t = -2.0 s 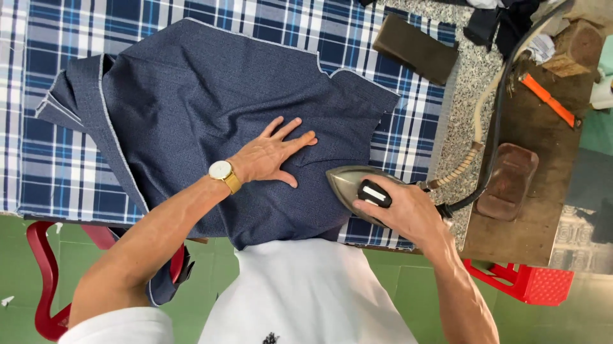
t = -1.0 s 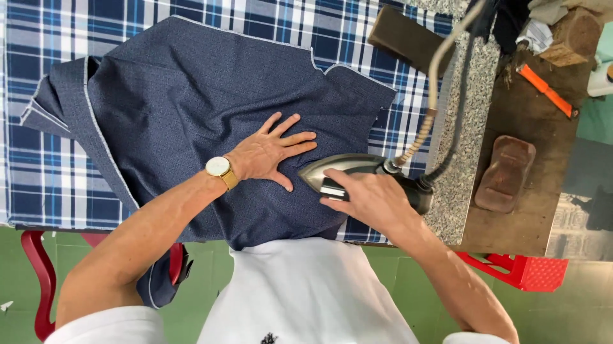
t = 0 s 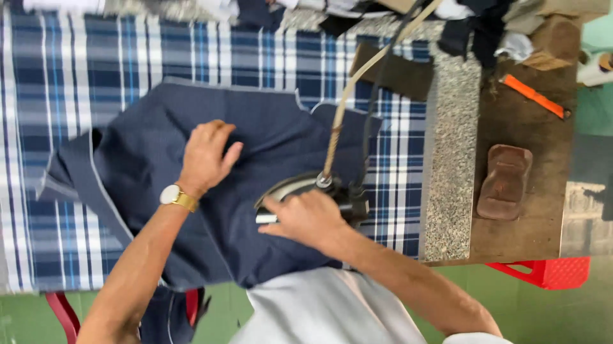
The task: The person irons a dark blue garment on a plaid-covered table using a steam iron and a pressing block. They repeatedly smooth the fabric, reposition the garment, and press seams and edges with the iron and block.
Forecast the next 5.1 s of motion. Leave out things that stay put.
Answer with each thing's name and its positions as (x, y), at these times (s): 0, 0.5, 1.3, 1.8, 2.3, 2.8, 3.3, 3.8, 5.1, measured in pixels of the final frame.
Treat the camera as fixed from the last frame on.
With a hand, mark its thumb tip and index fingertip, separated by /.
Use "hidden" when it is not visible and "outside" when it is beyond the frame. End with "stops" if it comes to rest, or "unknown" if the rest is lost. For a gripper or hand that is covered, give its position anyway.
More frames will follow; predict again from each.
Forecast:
steam iron: (314, 199) (307, 202) (292, 194) (324, 186) (407, 205) (420, 203) (418, 196) (424, 201) (431, 159)
dark rectangular pressing block: (393, 72) (397, 74) (142, 195) (238, 250) (307, 201) (313, 203) (313, 203) (315, 203) (298, 60)
left hand: (244, 145)/(236, 125) (380, 94)/(396, 46) (164, 221)/(140, 177) (236, 271)/(225, 235) (300, 220)/(309, 181) (299, 222)/(311, 182) (301, 222)/(312, 181) (304, 222)/(313, 181) (359, 228)/(343, 220)
right hand: (263, 231)/(266, 201) (262, 228)/(270, 206) (245, 226)/(254, 205) (273, 203)/(280, 186) (386, 189)/(400, 175) (410, 179)/(423, 174) (406, 171)/(420, 169) (411, 178)/(424, 171) (426, 127)/(437, 130)

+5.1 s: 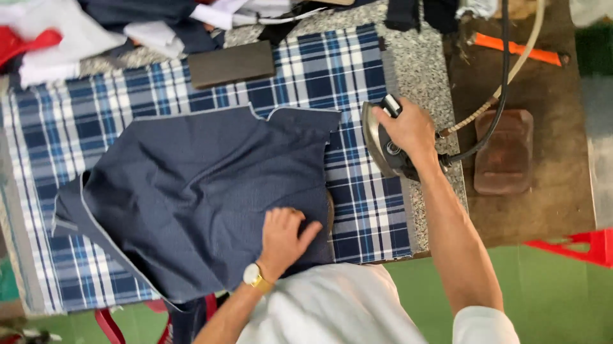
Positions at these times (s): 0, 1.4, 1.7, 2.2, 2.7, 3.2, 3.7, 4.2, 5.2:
steam iron: (391, 141) (387, 140) (387, 140) (387, 140) (387, 140) (387, 140) (383, 133) (375, 164) (272, 217)
dark blue garment: (206, 196) (212, 229) (198, 228) stops
left hand: (318, 224)/(302, 218) (287, 324)/(284, 324) (258, 283)/(247, 269) (280, 204)/(265, 183) (256, 211)/(232, 192) (275, 216)/(248, 197) (238, 263)/(213, 256) (284, 271)/(239, 262) (298, 259)/(242, 238)
right hand: (373, 110)/(392, 111) (321, 232)/(310, 218) (320, 223)/(314, 213) (282, 224)/(277, 195) (291, 233)/(289, 194) (293, 235)/(285, 206) (388, 133)/(395, 97) (359, 145)/(366, 125) (245, 236)/(247, 216)

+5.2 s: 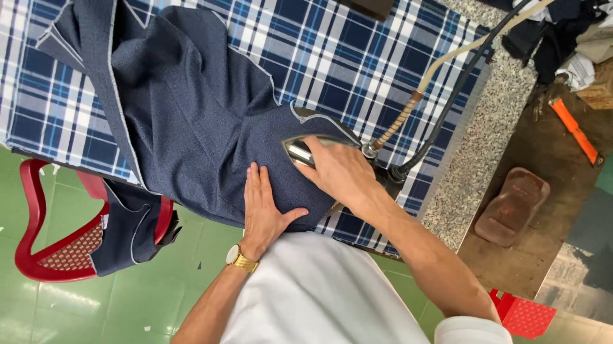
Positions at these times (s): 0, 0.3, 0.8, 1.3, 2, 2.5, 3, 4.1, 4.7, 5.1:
steam iron: (340, 162) (366, 181) (412, 224) (532, 229) (529, 214) stops
dark blue garment: (206, 124) (206, 124) (206, 124) (206, 124) (206, 124) (205, 141) (171, 115) (194, 160) (258, 179) outside
round tailor's pressing ham: (311, 115) (311, 115) (311, 115) (311, 115) (311, 115) (339, 185) (361, 169) (557, 75) stops
left hand: (309, 214)/(263, 166) (309, 213)/(263, 166) (309, 215)/(264, 171) (301, 212)/(268, 184) (291, 152)/(281, 124) (258, 126)/(244, 122) (188, 107)/(182, 99) (289, 220)/(299, 220) (227, 154)/(225, 153) outside
right hand: (299, 167)/(305, 148) (332, 180)/(340, 165) (403, 217)/(409, 203) (550, 201)/(549, 221) (496, 199)/(499, 190) (357, 190)/(350, 183) (399, 170)/(397, 167) (328, 182)/(316, 164) (494, 147)/(482, 142) outside

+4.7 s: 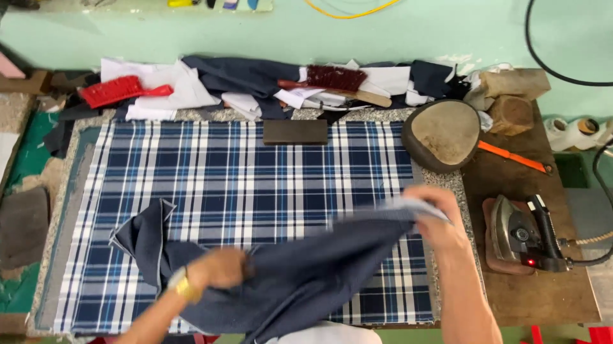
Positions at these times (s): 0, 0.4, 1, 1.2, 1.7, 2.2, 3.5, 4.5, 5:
dark blue garment: (273, 277) (236, 137) (244, 161) (245, 192) stops
left hand: (247, 270)/(245, 271) (85, 111)/(99, 86) (194, 247)/(194, 232) (198, 268)/(193, 252) (299, 218)/(290, 210) (308, 193)/(304, 190) (279, 219)/(262, 202) (321, 248)/(323, 226) (315, 258)/(312, 238)
right hand: (410, 195)/(402, 195) (382, 76)/(383, 72) (350, 241)/(341, 232) (351, 254)/(339, 246) (349, 258)/(340, 252) (351, 259)/(343, 252) (313, 224)/(323, 198) (335, 259)/(333, 234) (360, 260)/(358, 243)

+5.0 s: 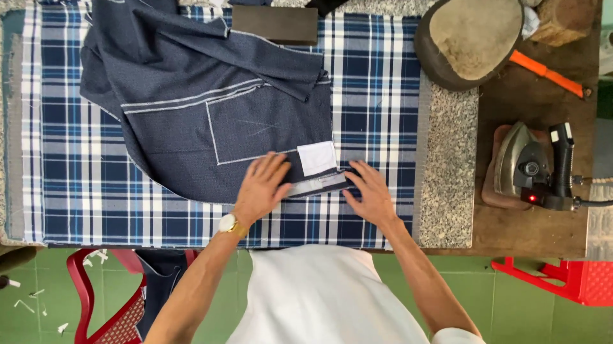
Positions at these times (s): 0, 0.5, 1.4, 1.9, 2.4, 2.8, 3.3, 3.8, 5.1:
dark blue garment: (211, 103) (212, 108) (212, 110) (212, 110) (212, 110) (212, 110) (213, 112) (216, 118) (216, 118)
left hand: (291, 186)/(289, 164) (277, 207)/(273, 196) (291, 198)/(289, 193) (290, 198)/(289, 193) (289, 196)/(288, 193) (291, 191)/(291, 190) (286, 171)/(282, 161) (318, 190)/(306, 167) (332, 191)/(322, 168)
right hand: (343, 190)/(342, 171) (325, 186)/(325, 178) (374, 180)/(374, 179) (357, 179)/(362, 184) (501, 249)/(510, 263) (450, 218)/(453, 204) (336, 166)/(331, 157) (326, 182)/(323, 164) (506, 167)/(525, 155)

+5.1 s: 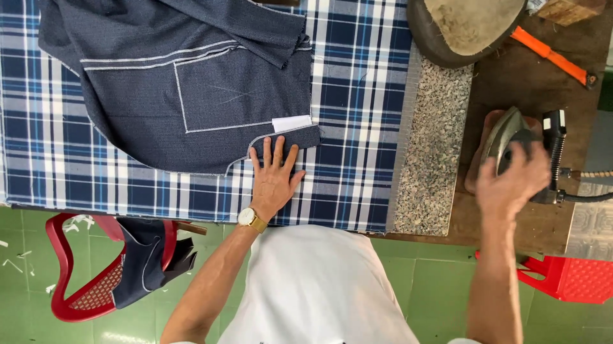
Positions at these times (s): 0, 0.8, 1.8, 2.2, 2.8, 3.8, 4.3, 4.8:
steam iron: (522, 156) (519, 160) (367, 103) (370, 85) (370, 85) (370, 85) (369, 98) (368, 149)
left hand: (305, 170)/(296, 145) (309, 169)/(300, 145) (307, 170)/(300, 144) (307, 169)/(298, 142) (282, 175)/(261, 149) (299, 170)/(288, 142) (300, 170)/(290, 143) (304, 170)/(294, 143)
right hand: (489, 156)/(510, 144) (532, 140)/(543, 142) (352, 83)/(371, 64) (309, 138)/(299, 127) (301, 161)/(298, 140) (333, 98)/(336, 78) (359, 72)/(376, 46) (359, 130)/(374, 105)

